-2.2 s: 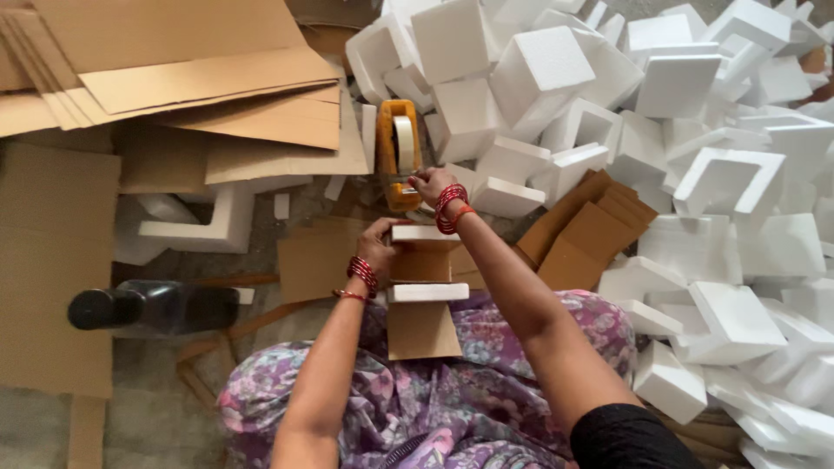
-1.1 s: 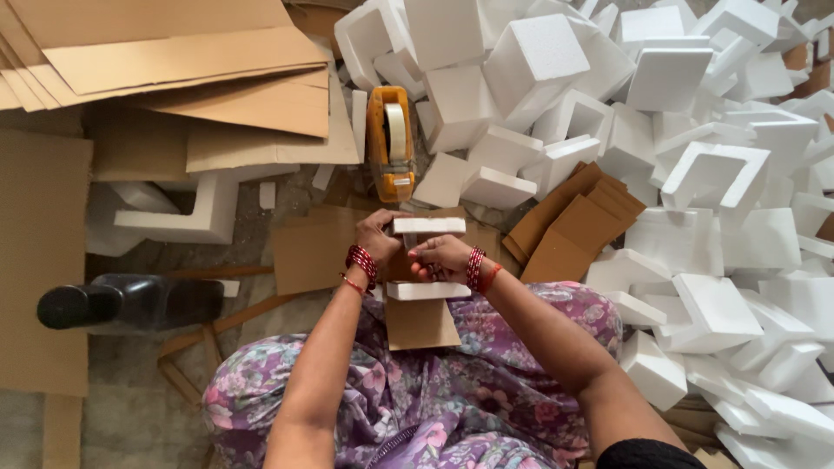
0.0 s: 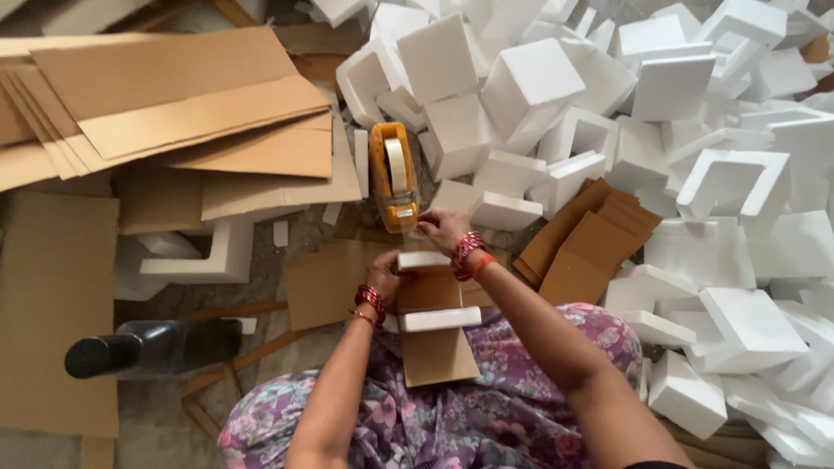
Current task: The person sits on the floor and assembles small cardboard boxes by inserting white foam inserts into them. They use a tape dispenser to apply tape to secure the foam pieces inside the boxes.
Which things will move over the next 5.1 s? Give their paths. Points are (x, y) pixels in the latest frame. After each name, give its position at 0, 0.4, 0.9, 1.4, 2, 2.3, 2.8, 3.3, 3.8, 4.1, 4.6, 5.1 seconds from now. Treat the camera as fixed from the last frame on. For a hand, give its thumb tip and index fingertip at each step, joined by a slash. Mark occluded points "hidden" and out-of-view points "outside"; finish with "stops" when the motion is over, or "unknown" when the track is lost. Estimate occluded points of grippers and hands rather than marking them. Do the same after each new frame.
cardboard box with foam insert: (434, 302) (435, 304) (435, 303) (439, 311) (429, 306) (414, 287) (415, 272) (396, 278) (392, 283) (391, 283) (393, 283) (397, 278)
left hand: (415, 275)/(411, 256) (416, 277)/(411, 259) (416, 271)/(396, 257) (422, 288)/(416, 263) (404, 274)/(396, 257) (382, 273)/(366, 268) (397, 270)/(370, 245) (353, 271)/(371, 237) (369, 268)/(378, 243) (365, 267)/(380, 243) (366, 264)/(383, 241) (370, 264)/(391, 237)
right hand: (418, 222)/(417, 222) (402, 221)/(403, 226) (406, 243)/(419, 236) (423, 258)/(431, 251) (424, 274)/(423, 258) (445, 256)/(444, 243) (427, 265)/(448, 270) (446, 254)/(446, 232) (402, 264)/(408, 215) (407, 263)/(397, 233) (408, 196)/(411, 200) (410, 215)/(418, 222)

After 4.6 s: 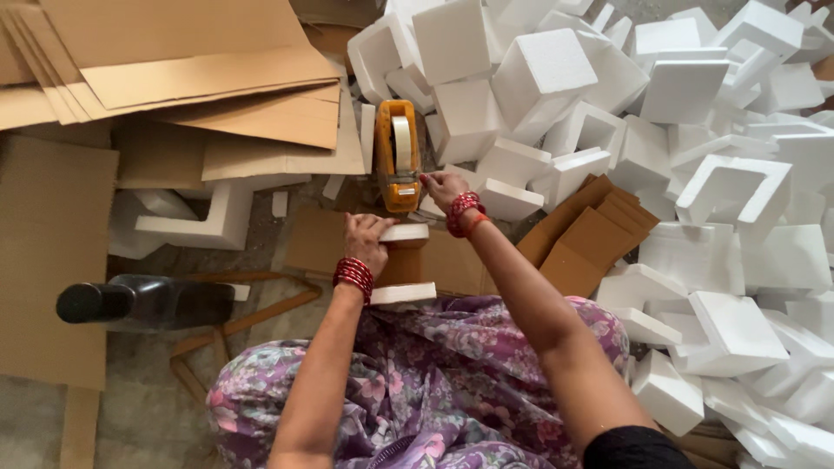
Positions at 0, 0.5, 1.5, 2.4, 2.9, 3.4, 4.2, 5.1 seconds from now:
cardboard box with foam insert: (401, 264) (406, 259) (408, 263) (407, 271) (411, 267) (406, 272) (418, 263) (440, 270)
left hand: (377, 243)/(395, 222) (381, 244)/(404, 219) (381, 249)/(406, 225) (380, 255)/(405, 230) (382, 254)/(406, 232) (377, 252)/(399, 230) (381, 247)/(390, 221) (414, 248)/(424, 228)
right hand: (423, 180)/(425, 184) (423, 199)/(430, 208) (418, 241)/(427, 233) (405, 197)/(403, 206) (404, 216)/(410, 220) (419, 225)/(415, 205) (446, 207)/(440, 193) (434, 233)/(431, 238)

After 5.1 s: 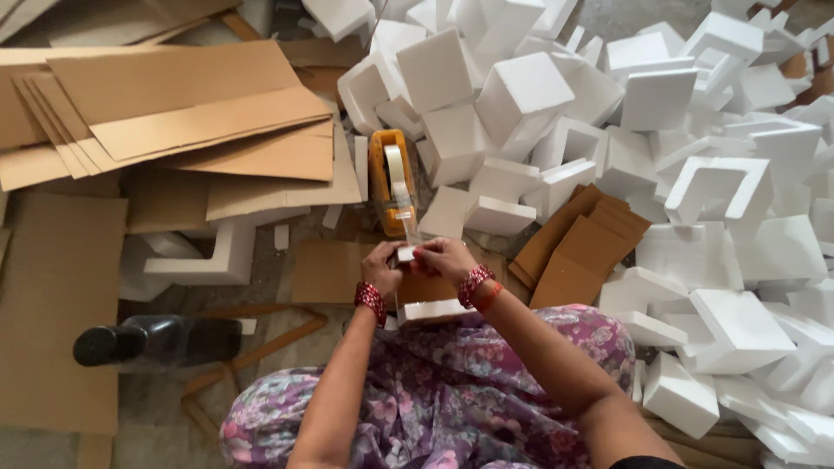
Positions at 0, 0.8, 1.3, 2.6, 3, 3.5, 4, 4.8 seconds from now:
cardboard box with foam insert: (426, 285) (427, 281) (425, 286) (427, 293) (430, 295) (442, 286) (416, 280) (414, 272)
left hand: (399, 266)/(408, 245) (397, 270)/(410, 247) (415, 274)/(411, 252) (407, 270)/(390, 258) (416, 280)/(409, 258) (414, 275)/(404, 259) (386, 272)/(384, 248) (399, 253)/(396, 236)
right hand: (419, 249)/(417, 255) (418, 290)/(418, 295) (412, 286)/(407, 286) (399, 259)/(411, 250) (414, 243)/(416, 240) (440, 260)/(437, 242) (447, 279)/(439, 243) (423, 241)/(419, 245)

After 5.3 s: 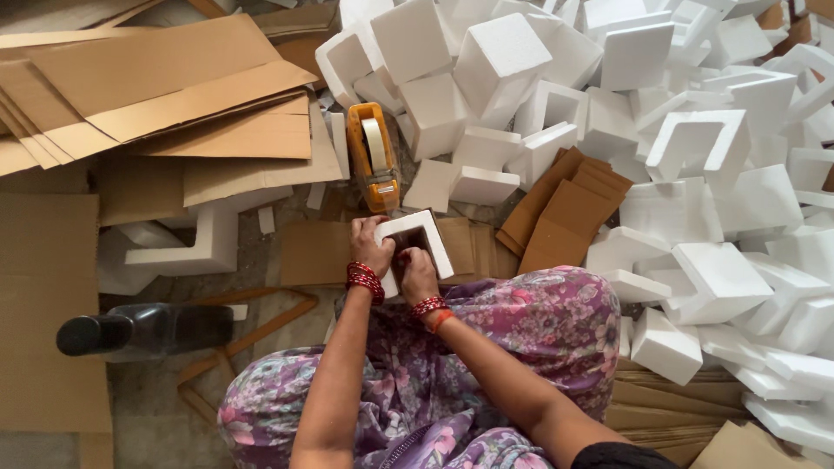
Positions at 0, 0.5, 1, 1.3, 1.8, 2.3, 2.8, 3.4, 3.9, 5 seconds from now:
cardboard box with foam insert: (410, 248) (412, 249) (416, 262) (419, 269) (423, 300) (417, 295) (397, 289) (382, 288) (381, 285) hidden
left hand: (386, 238)/(384, 220) (388, 241)/(387, 223) (392, 256)/(387, 236) (398, 259)/(389, 239) (410, 290)/(402, 270) (410, 321)/(407, 316) (379, 298)/(369, 292) (354, 304)/(342, 299) (343, 303)/(326, 296) (318, 241)/(305, 222)
right hand: (408, 258)/(404, 251) (392, 258)/(395, 248) (388, 196)/(393, 208) (386, 198)/(389, 207) (398, 258)/(409, 252) (393, 256)/(399, 217) (418, 214)/(414, 200) (363, 290)/(361, 276) (415, 327)/(409, 308) (494, 197)/(503, 159)

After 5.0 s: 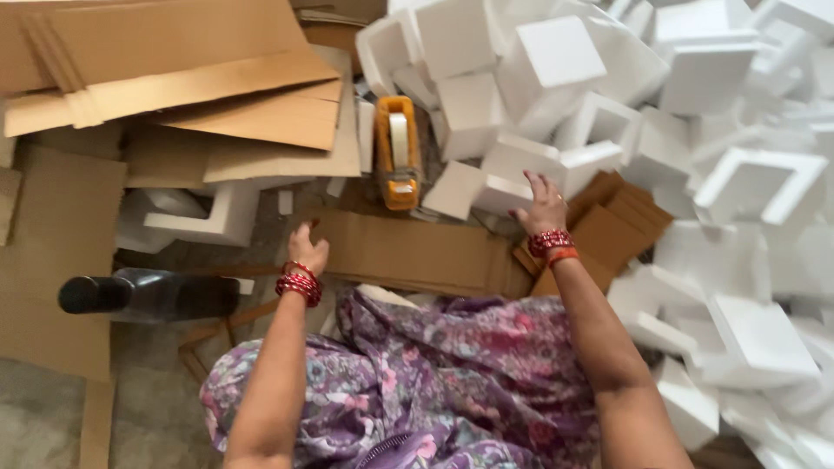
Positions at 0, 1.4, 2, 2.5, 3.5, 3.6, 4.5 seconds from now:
white U-shaped foam insert: (513, 177) (462, 235) (403, 249) (364, 252) (382, 250) (381, 251) (391, 248)
long tan cardboard strip: (407, 251) (347, 260) (319, 265) (302, 254) (405, 269) (404, 269) (439, 253)
left hand: (324, 235)/(314, 214) (310, 243)/(296, 234) (315, 247)/(305, 232) (335, 244)/(329, 235) (367, 251)/(351, 207) stops
right hand: (512, 213)/(527, 174) (434, 250)/(452, 227) (365, 257)/(385, 237) (333, 258)/(352, 253) (351, 272)/(358, 240) (351, 271)/(357, 242) (470, 268)/(487, 262)

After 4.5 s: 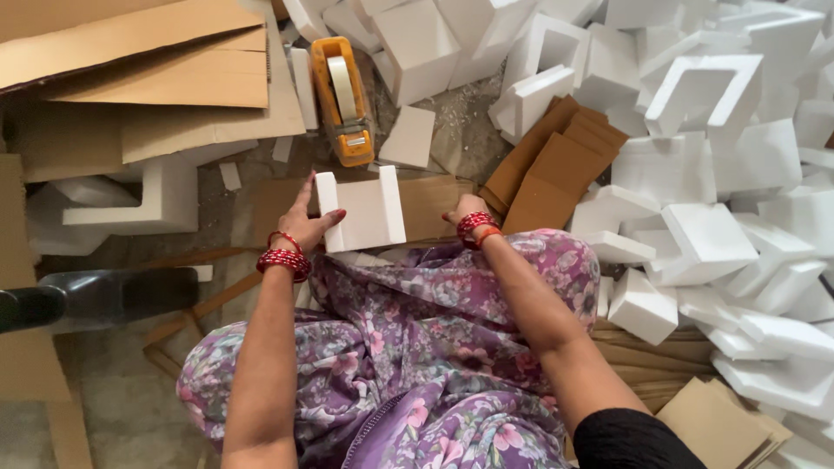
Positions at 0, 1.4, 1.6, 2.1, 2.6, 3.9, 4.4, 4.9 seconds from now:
white U-shaped foam insert: (361, 211) (350, 213) (357, 222) (360, 223) (362, 224) (364, 224) (361, 221) (378, 185)
long tan cardboard strip: (413, 208) (356, 254) (377, 255) hidden hidden hidden hidden hidden
brown creased cardboard liner: (551, 182) (551, 182) (551, 182) (551, 182) (552, 193) (553, 197) (527, 149) (355, 227)
left hand: (341, 218)/(307, 176) (321, 249)/(336, 199) (349, 265)/(353, 196) (356, 281)/(354, 200) (358, 281)/(356, 199) (361, 282)/(359, 201) (358, 276)/(358, 199) (350, 259)/(347, 198)
right hand: (445, 219)/(462, 211) (375, 187)/(349, 168) (365, 187)/(340, 176) (542, 175)/(588, 160) (533, 156)/(567, 169) (527, 190)/(581, 173) (526, 149)/(541, 103) (371, 220)/(394, 166)

